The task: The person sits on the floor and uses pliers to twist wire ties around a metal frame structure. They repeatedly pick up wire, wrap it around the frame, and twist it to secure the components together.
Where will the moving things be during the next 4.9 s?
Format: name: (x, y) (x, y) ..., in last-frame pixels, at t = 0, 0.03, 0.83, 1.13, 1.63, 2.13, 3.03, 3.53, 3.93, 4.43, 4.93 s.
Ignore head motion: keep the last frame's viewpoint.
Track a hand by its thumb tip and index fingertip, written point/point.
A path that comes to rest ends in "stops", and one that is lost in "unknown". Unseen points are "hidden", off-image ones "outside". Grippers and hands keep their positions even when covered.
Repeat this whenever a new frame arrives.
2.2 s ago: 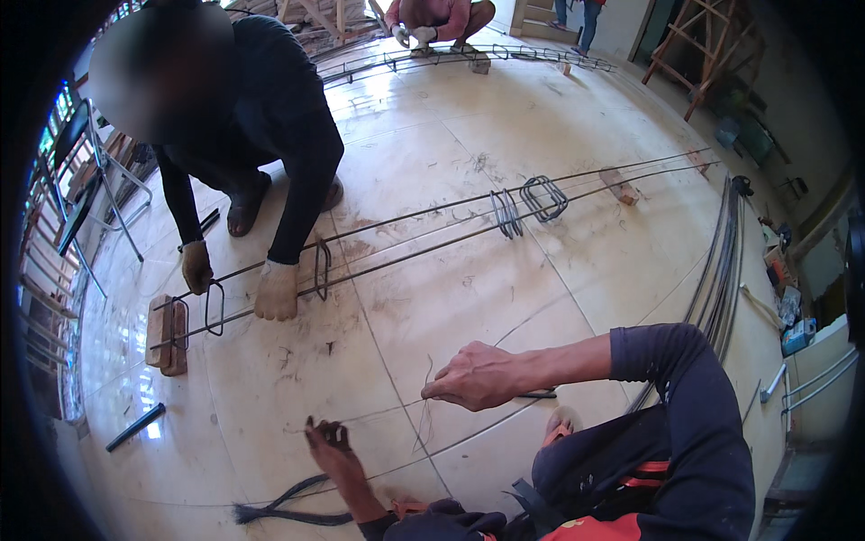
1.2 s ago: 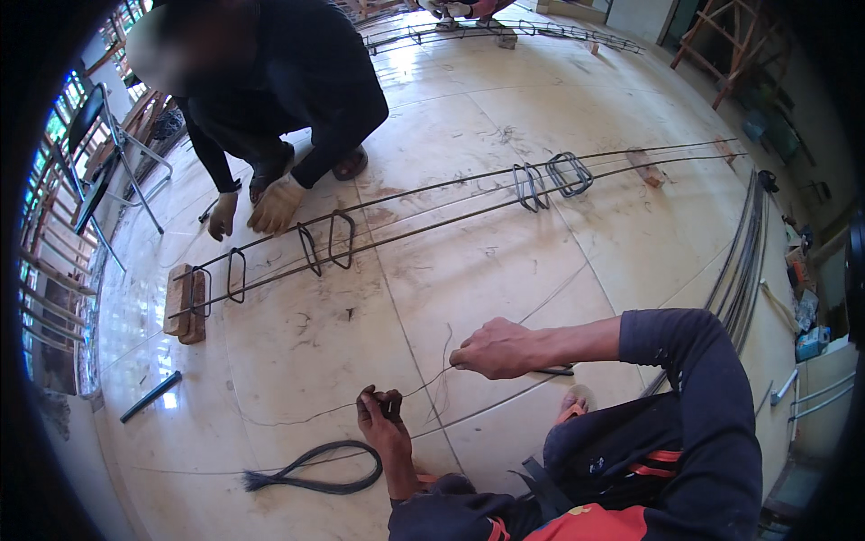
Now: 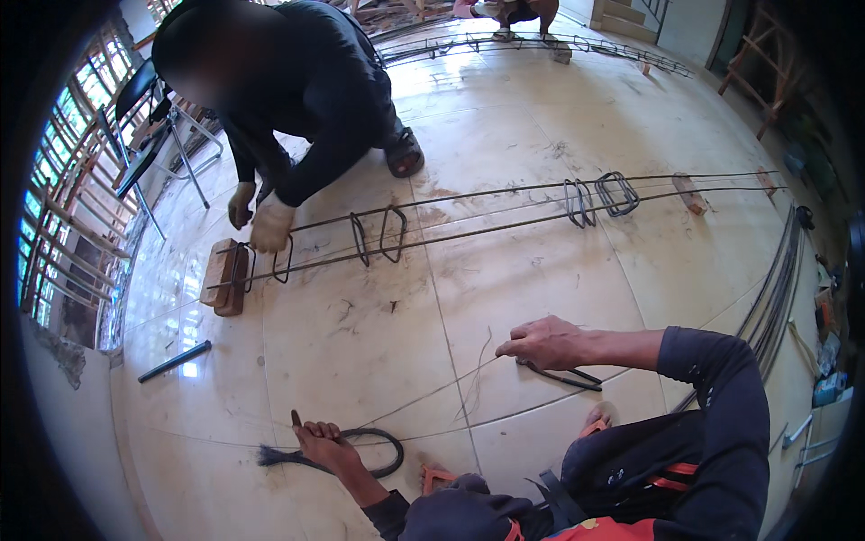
thin tie wire strand: (392, 411) (392, 412) (404, 419) (360, 460) (351, 460) (341, 440) (332, 477) (333, 451) (343, 438) (339, 433) (310, 449)
left hand: (290, 427)/(295, 412) (291, 426)/(294, 410) (321, 419)/(325, 409) (301, 437)/(302, 427) (288, 440)/(289, 430) (276, 429)/(276, 417) (267, 442)/(271, 431) (265, 443)/(283, 447) (268, 450)/(269, 439) (257, 457)/(257, 446) (235, 442)/(228, 429)
right hand: (521, 355)/(500, 353) (522, 353)/(500, 352) (492, 293)/(486, 292) (539, 469)/(533, 474) (537, 442)/(532, 443) (499, 326)/(503, 326) (522, 430)/(515, 436) (516, 382)/(507, 385) (427, 304)/(423, 305) (406, 310)/(403, 307) (466, 337)/(453, 341)

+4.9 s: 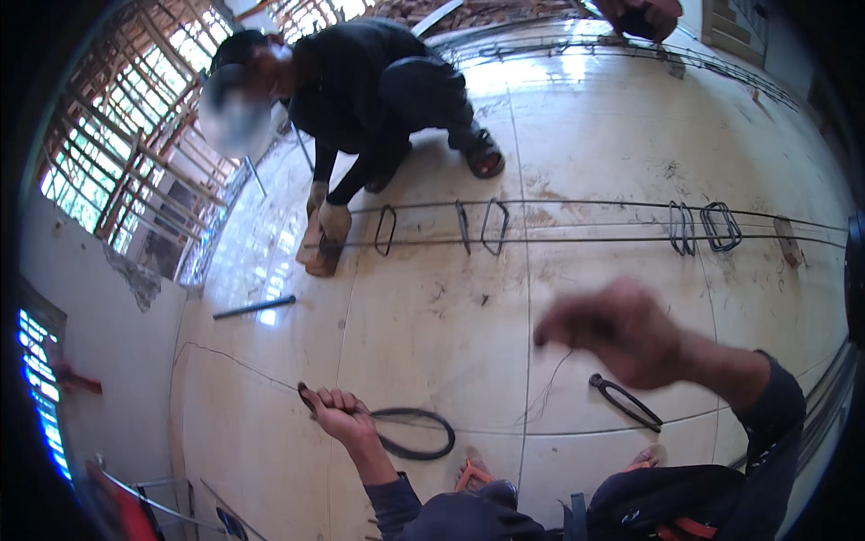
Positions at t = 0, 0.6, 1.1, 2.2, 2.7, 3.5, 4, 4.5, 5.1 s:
thin tie wire strand: (372, 417) (414, 447) (375, 410) (357, 424) (329, 421) (416, 404) (403, 427) (492, 406) (477, 425)
left hand: (300, 392)/(297, 379) (265, 374)/(276, 370) (285, 367)/(283, 348) (318, 400)/(319, 388) (304, 420)/(306, 412) (346, 417)/(350, 404) (340, 420)/(342, 411) (431, 390)/(437, 377) (396, 401)/(396, 387)
right hand: (553, 349)/(539, 349) (632, 487)/(661, 452) (601, 465)/(591, 466) (518, 396)/(491, 397) (471, 443)/(470, 443) (474, 256)/(469, 256) (594, 405)/(580, 410) (601, 203)/(584, 212) (564, 407)/(562, 391)

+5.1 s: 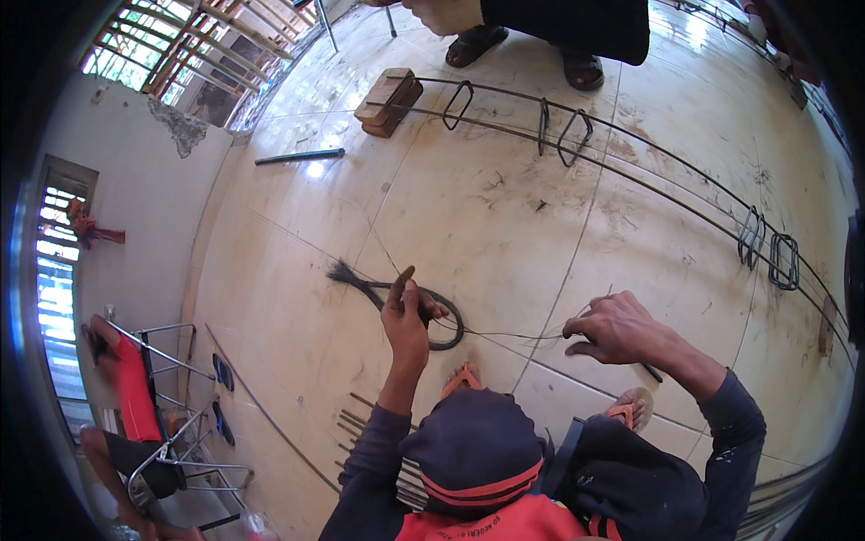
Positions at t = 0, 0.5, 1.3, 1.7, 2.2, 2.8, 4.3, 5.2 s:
thin tie wire strand: (480, 334) (544, 310) (587, 292) (580, 316) (603, 268) (573, 334) hidden hidden
left hand: (407, 283)/(412, 268) (501, 307)/(489, 301) (563, 286)/(542, 284) (553, 306)/(535, 295) (570, 307)/(570, 300) (561, 335)/(546, 326) (734, 372)/(739, 363) unknown
right hand: (571, 351)/(575, 332) (705, 244)/(689, 231) (609, 310)/(614, 302) (609, 338)/(602, 328) (693, 235)/(680, 221) (586, 345)/(585, 335) (563, 366)/(565, 361) (617, 402)/(618, 398)

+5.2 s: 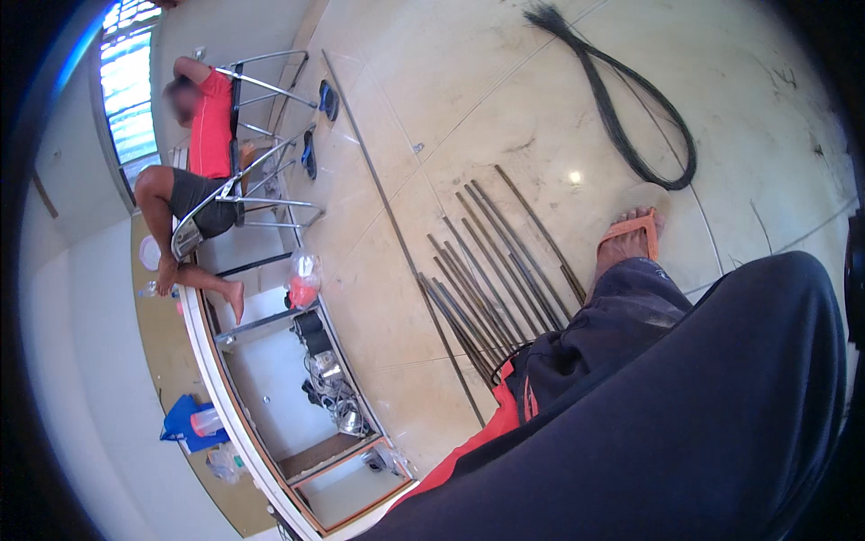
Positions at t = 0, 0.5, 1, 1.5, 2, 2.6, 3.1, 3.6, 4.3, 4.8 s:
looped bundle of black wire: (629, 104) (629, 104) (627, 106) (523, 77) (443, 113) (430, 127) stops
right hand: (730, 387)/(731, 380) (736, 413)/(736, 409) (754, 412)/(754, 409) (788, 383)/(786, 384) unknown

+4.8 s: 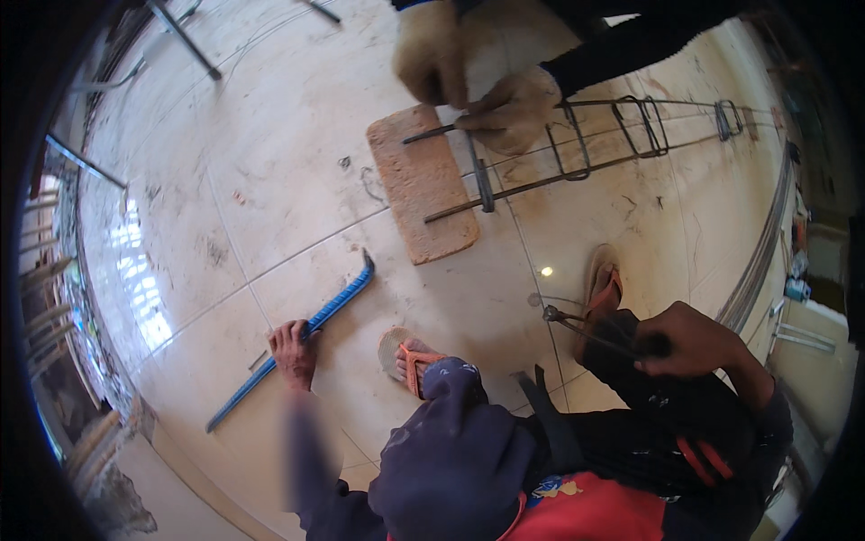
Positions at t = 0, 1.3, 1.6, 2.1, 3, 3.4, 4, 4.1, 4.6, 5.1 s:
thin tie wire strand: (554, 299) hidden hidden hidden (481, 327) (485, 319) (433, 301) (438, 289) (441, 268) (429, 266)
black pincer pliers: (584, 329) (485, 311) (492, 313) (486, 326) (530, 348) (540, 337) (584, 335) (587, 330) (583, 318) (583, 318)
blue rebar bending bar: (297, 338) (276, 332) stops
left hand: (313, 336)/(301, 322) (484, 328)/(501, 279) (480, 339)/(497, 282) (468, 332)/(496, 287) (512, 376)/(526, 351) (509, 352)/(516, 343) (481, 305)/(489, 304) (481, 299)/(486, 298) (469, 284)/(483, 283) (460, 281)/(475, 278)
right hand: (643, 372)/(640, 353) (615, 390)/(633, 349) (656, 428)/(673, 422) (625, 425)/(640, 414) (537, 344)/(520, 318) (543, 312)/(529, 302) (580, 312)/(590, 311) (581, 313)/(594, 309) (541, 306)/(547, 289) (477, 197)/(490, 177)

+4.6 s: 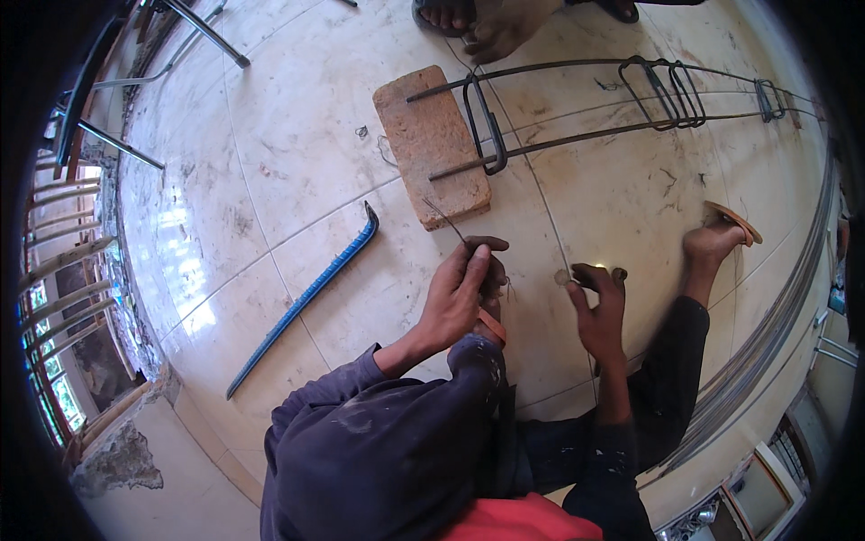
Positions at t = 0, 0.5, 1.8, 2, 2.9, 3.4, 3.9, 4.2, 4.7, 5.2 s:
thin tie wire strand: (454, 230) (440, 227) (443, 240) (447, 239) (448, 279) (449, 264) (505, 296) (535, 307) (564, 250) (582, 264)
left hand: (483, 248)/(501, 249) (472, 244)/(492, 244) (475, 258)/(495, 260) (478, 258)/(499, 260) (474, 299)/(493, 293) (473, 285)/(499, 269) (413, 150)/(486, 215) (538, 212)/(537, 245) (529, 173)/(494, 165) (515, 152)/(495, 124)
right hand: (571, 284)/(579, 266) (498, 161)/(514, 142) (497, 165)/(506, 146) (498, 165)/(506, 145) (503, 155)/(510, 143) (511, 158)/(515, 141) (512, 272)/(482, 231) (531, 296)/(508, 253) (564, 273)/(556, 269) (575, 293)/(566, 285)

